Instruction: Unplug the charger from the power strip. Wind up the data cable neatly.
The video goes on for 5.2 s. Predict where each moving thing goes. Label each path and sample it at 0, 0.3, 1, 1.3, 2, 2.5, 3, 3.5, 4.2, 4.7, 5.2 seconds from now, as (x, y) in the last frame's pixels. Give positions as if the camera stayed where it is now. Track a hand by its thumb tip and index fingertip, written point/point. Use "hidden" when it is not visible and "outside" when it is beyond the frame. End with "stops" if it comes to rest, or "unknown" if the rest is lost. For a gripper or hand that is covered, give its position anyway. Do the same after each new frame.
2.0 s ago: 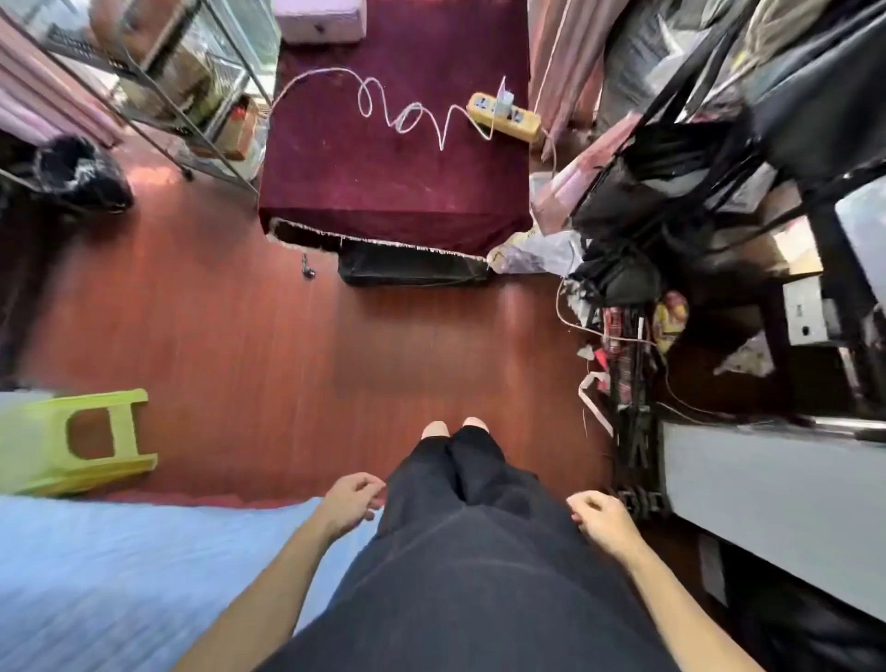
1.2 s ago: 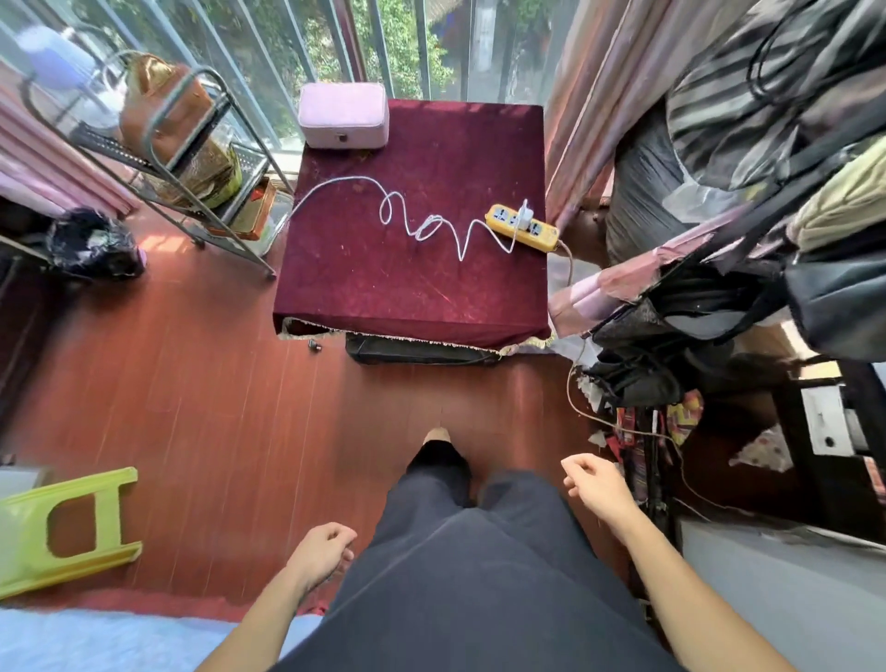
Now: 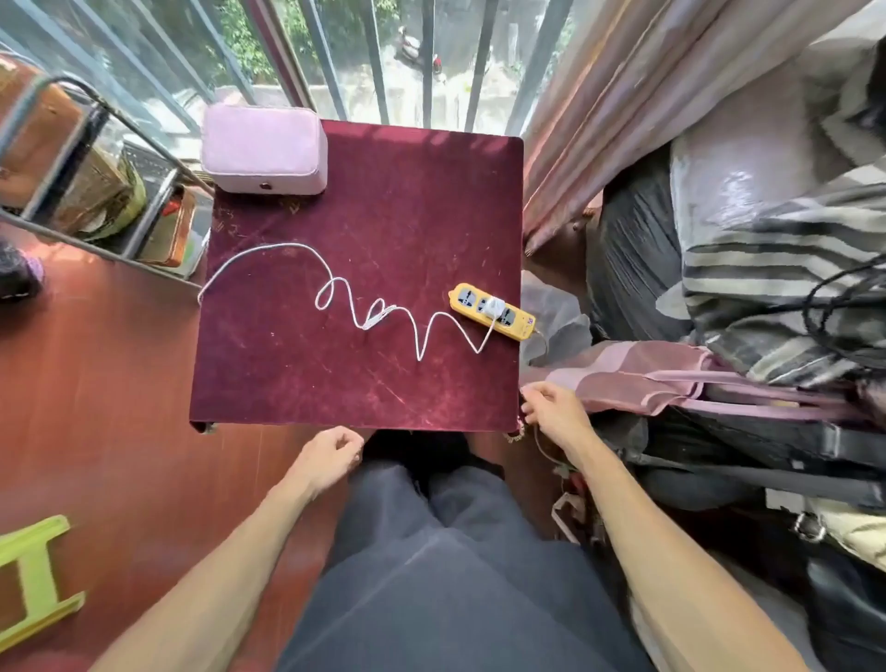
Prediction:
white charger plug: (493, 306) (493, 306) (487, 305) (485, 308) (481, 313) (480, 312) (480, 311) (478, 320) (434, 457) (407, 478) (376, 479)
white data cable: (371, 316) (371, 316) (371, 316) (371, 316) (371, 316) (371, 316) (371, 316) (366, 316) (342, 339) (349, 360) (350, 370)
left hand: (354, 451)/(361, 459) (427, 313)/(434, 321) (473, 319)/(474, 284) (473, 318)/(468, 283) (472, 317)/(468, 282) (472, 317)/(468, 282) (473, 317)/(470, 282) (444, 330)/(462, 323) (430, 436)/(443, 417) (412, 432)/(433, 427) (388, 435)/(410, 426)
right hand: (528, 394)/(519, 400) (524, 302)/(517, 315) (474, 310)/(498, 299) (478, 317)/(490, 300) (476, 318)/(498, 301) (477, 316)/(501, 300) (483, 314)/(502, 301) (462, 339)/(467, 326) (447, 459)/(463, 456) (436, 473)/(445, 449) (411, 461)/(419, 450)

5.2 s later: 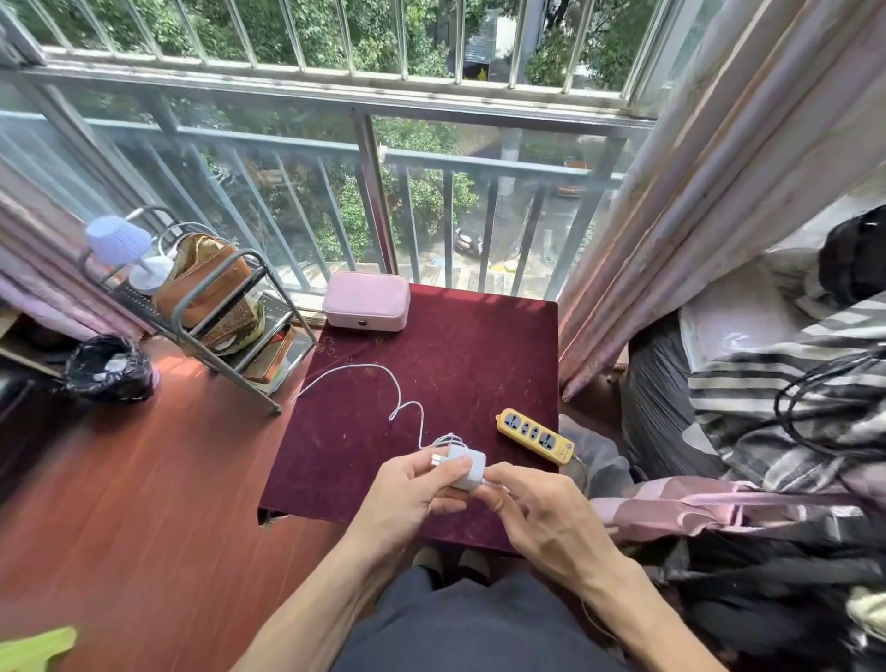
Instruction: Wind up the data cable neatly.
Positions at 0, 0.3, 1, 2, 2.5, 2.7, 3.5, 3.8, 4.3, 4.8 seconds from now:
white charger plug: (465, 467) (430, 461) (333, 472) (335, 486) (335, 486) (335, 486) (335, 486) (335, 486) (335, 486) hidden
white data cable: (426, 441) (429, 436) (422, 438) (428, 424) (445, 425) (451, 404) (450, 469) (447, 474) (457, 447) (463, 465)
left hand: (465, 461)/(479, 463) (434, 463)/(436, 459) (341, 479)/(330, 476) (484, 421)/(505, 454) (485, 382)/(527, 402) (508, 391)/(557, 424) (515, 261)/(568, 290) (492, 290)/(535, 315) (502, 326)/(539, 357) (512, 339)/(556, 393)
right hand: (479, 485)/(483, 485) (469, 477)/(474, 479) (442, 494)/(444, 493) (454, 508)/(441, 489) (501, 430)/(494, 400) unknown

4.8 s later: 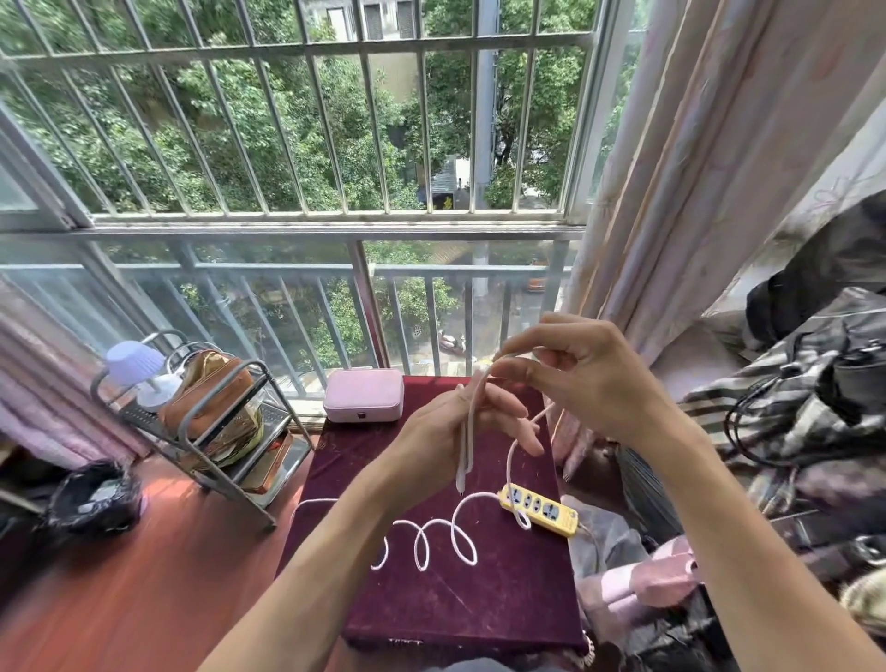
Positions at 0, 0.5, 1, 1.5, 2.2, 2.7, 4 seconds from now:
white data cable: (467, 492) (474, 491) (499, 488) (469, 466) (462, 466) (490, 439) (447, 469)
left hand: (490, 377)/(528, 415) (483, 360)/(535, 424) (545, 381)/(583, 378) (499, 389)/(522, 362) (492, 442)/(513, 431) (486, 393)/(549, 441) (474, 403)/(489, 399)
right hand: (502, 368)/(497, 361) (507, 376)/(498, 376) (515, 413)/(501, 392) (472, 474)/(459, 482) (526, 420)/(523, 421) (522, 371)/(519, 375) (462, 500)/(472, 513)

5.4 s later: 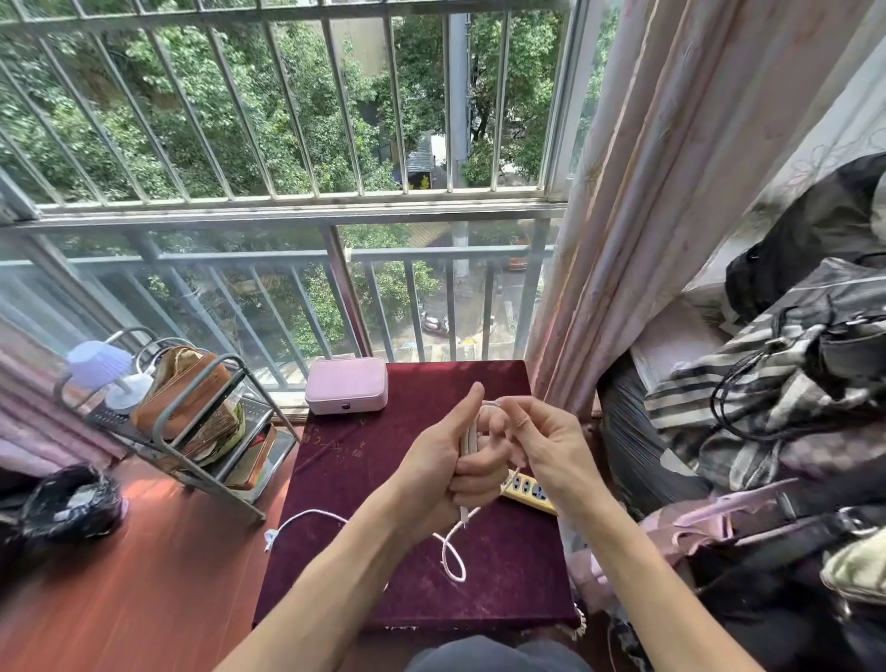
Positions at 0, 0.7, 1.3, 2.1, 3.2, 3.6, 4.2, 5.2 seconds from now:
white data cable: (468, 450) (455, 448) (447, 426) (492, 424) (474, 394) (462, 418) (495, 408) (476, 393)
left hand: (486, 388)/(503, 435) (461, 345)/(475, 365) (451, 324)/(471, 350) (511, 360)/(555, 416) (493, 338)/(511, 357) (476, 354)/(483, 373) (497, 360)/(532, 424) (508, 364)/(527, 354)
right hand: (506, 401)/(484, 411) (467, 452)/(451, 430) (457, 463)/(439, 465) (497, 379)/(511, 368) (488, 418)/(484, 450) (473, 459)/(491, 469) (503, 370)/(514, 371) (492, 420)/(482, 436)

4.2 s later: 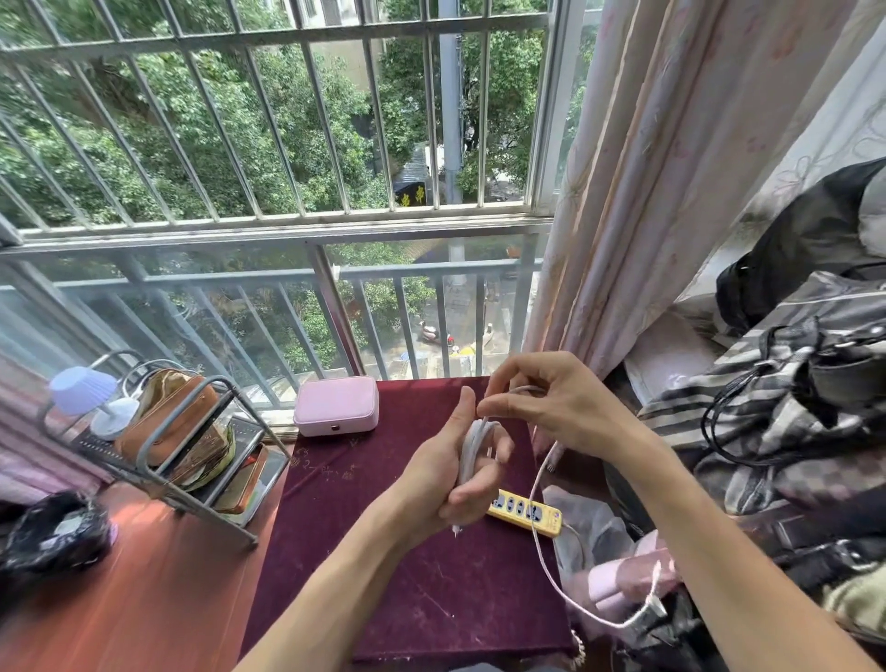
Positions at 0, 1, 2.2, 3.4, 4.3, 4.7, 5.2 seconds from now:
white data cable: (472, 446) (454, 428) (471, 457) (429, 418) (419, 414) (420, 431) (445, 450)
left hand: (473, 394)/(511, 464) (485, 400)/(505, 387) (471, 406)/(515, 474) (427, 353)/(453, 369) (416, 347)/(443, 356) (413, 368)/(441, 380) (446, 404)/(483, 438)
right hand: (479, 406)/(492, 405) (473, 454)/(461, 473) (478, 414)/(475, 420) (451, 488)/(441, 484) (473, 456)/(450, 443) (468, 450)/(452, 445) (440, 406)/(438, 431)

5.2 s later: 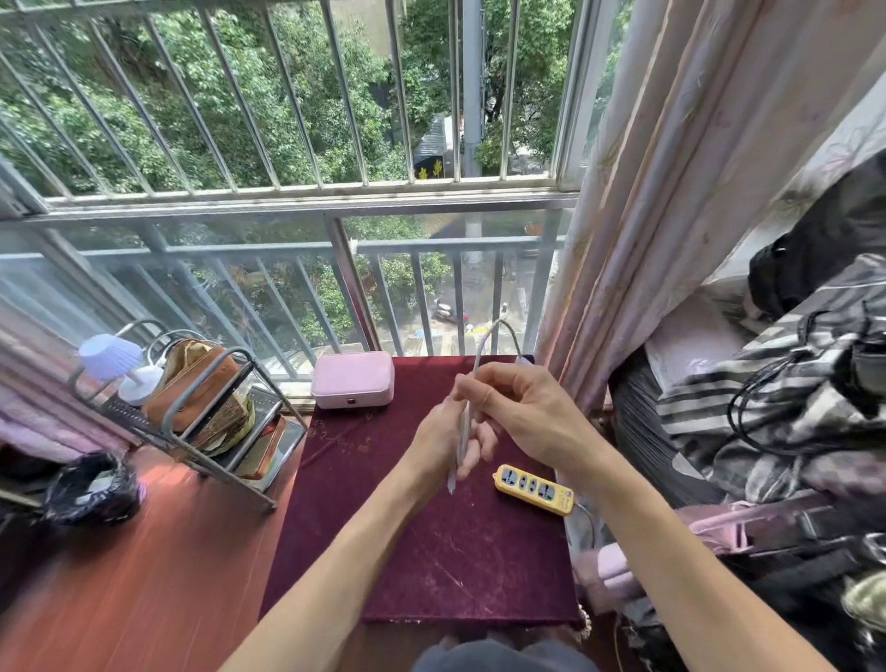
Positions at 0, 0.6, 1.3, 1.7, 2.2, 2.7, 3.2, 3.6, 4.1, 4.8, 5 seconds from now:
white data cable: (464, 427) (480, 432) (415, 393) (425, 388) (459, 415) (460, 424) (434, 384) (430, 385) (461, 378) (482, 400) (470, 425)
left hand: (465, 381)/(501, 416) (469, 384)/(462, 425) unknown
right hand: (460, 382)/(458, 407) (525, 366)/(523, 373) (485, 424)/(461, 420) (482, 452)/(479, 447) (452, 387)/(454, 421) (464, 388)/(492, 433) (490, 432)/(473, 421) (472, 442)/(462, 432) (463, 416)/(447, 379) (506, 379)/(477, 359) (489, 392)/(461, 361)

